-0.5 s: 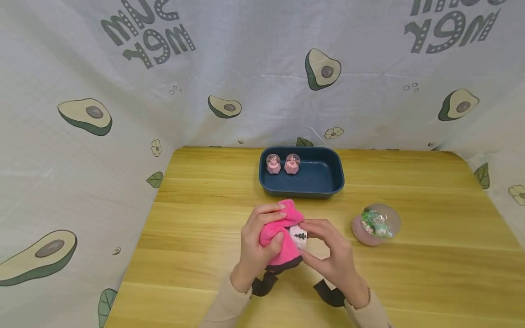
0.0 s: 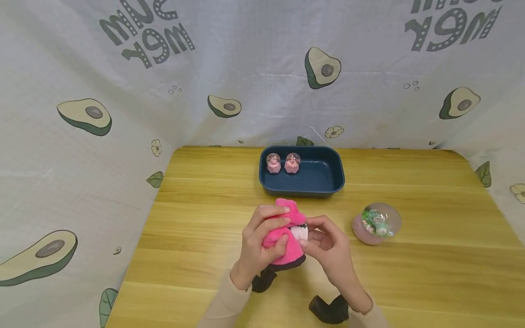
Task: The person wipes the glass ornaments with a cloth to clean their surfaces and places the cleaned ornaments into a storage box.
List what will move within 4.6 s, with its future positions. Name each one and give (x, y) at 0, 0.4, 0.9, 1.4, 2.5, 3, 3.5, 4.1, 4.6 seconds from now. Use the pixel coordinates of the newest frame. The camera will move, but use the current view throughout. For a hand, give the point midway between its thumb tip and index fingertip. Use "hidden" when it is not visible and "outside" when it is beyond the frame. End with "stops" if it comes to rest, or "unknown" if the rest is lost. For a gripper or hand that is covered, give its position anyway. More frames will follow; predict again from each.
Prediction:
pink cleaning cloth: (283, 234) (280, 230) (269, 224) (270, 224) (281, 230) (283, 232) (281, 230) (280, 231) (275, 230)
small Santa snow globe with white base: (292, 233) (293, 232) (301, 227) (319, 228) (298, 226) (295, 225) (294, 227) (293, 227) (289, 226)
left hand: (300, 231) (295, 228) (278, 216) (277, 215) (295, 217) (295, 222) (292, 221) (292, 221) (287, 218)
right hand: (311, 234) (313, 231) (319, 226) (324, 221) (312, 230) (311, 225) (310, 228) stops

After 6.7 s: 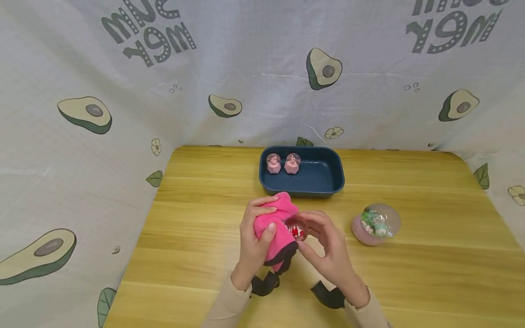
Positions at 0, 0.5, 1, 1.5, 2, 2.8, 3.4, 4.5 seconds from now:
pink cleaning cloth: (276, 229) (280, 230) (277, 233) (282, 229) (279, 227) (282, 230) (256, 228) (249, 233)
small Santa snow globe with white base: (291, 230) (292, 228) (293, 230) (293, 227) (297, 228) (313, 226) (328, 200) (317, 160)
left hand: (287, 219) (289, 220) (288, 219) (292, 224) (290, 218) (291, 217) (265, 213) (257, 217)
right hand: (308, 229) (308, 226) (309, 236) (310, 226) (313, 226) (332, 223) (344, 194) (329, 152)

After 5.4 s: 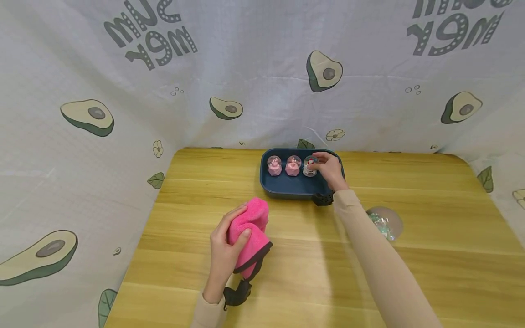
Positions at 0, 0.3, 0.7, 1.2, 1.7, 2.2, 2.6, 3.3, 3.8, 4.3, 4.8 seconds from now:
right hand: (321, 160) (320, 161) (320, 160) (326, 161) (369, 151) (426, 190) (427, 217) (389, 229) (388, 231) (390, 230) (395, 221)

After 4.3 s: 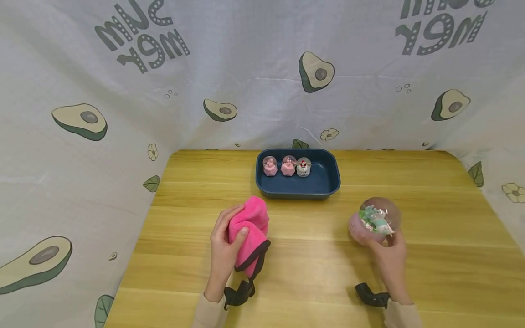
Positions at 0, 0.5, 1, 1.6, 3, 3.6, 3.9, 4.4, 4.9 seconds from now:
pink cleaning cloth: (249, 234) (251, 232) (252, 229) (256, 225) (284, 214) (294, 217) (287, 217) (291, 218) (283, 215)
large snow globe with pink base: (375, 221) (378, 215) (360, 212) (337, 220) (310, 221) (309, 221) (300, 220) (302, 221) (294, 220)
left hand: (255, 218) (256, 215) (257, 212) (259, 210) (314, 208) (315, 220) (305, 217) (310, 224) (299, 217)
right hand: (384, 227) (388, 218) (381, 215) (364, 217) (333, 216) (332, 216) (326, 224) (330, 215) (325, 225)

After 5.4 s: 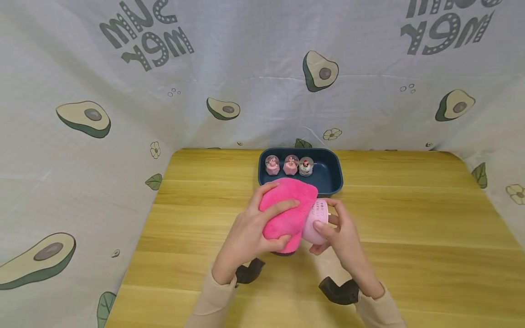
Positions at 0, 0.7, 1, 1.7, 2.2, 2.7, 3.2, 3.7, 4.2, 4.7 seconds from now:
pink cleaning cloth: (286, 214) (283, 215) (286, 217) (284, 217) (278, 216) (286, 218) (276, 217) (283, 218) (274, 217) (282, 216)
left hand: (303, 221) (300, 220) (303, 225) (300, 223) (294, 221) (301, 227) (291, 221) (298, 227) (289, 221) (298, 226)
right hand: (326, 213) (325, 222) (328, 215) (324, 223) (323, 226) (325, 221) (320, 231) (326, 220) (318, 229) (322, 220)

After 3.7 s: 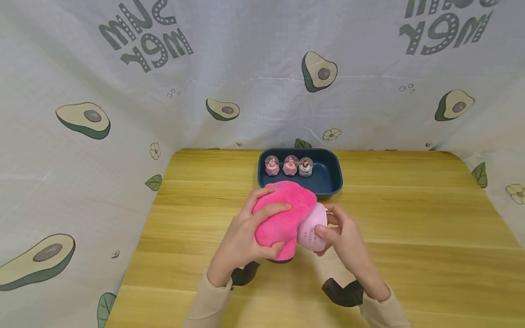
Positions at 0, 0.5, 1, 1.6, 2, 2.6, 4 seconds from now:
pink cleaning cloth: (282, 219) (273, 217) (281, 216) (274, 214) (279, 214) (274, 212) (274, 212)
left hand: (297, 227) (287, 221) (297, 226) (288, 219) (294, 222) (289, 218) (293, 221)
right hand: (325, 220) (317, 229) (321, 220) (317, 230) (318, 223) (317, 229) (323, 218)

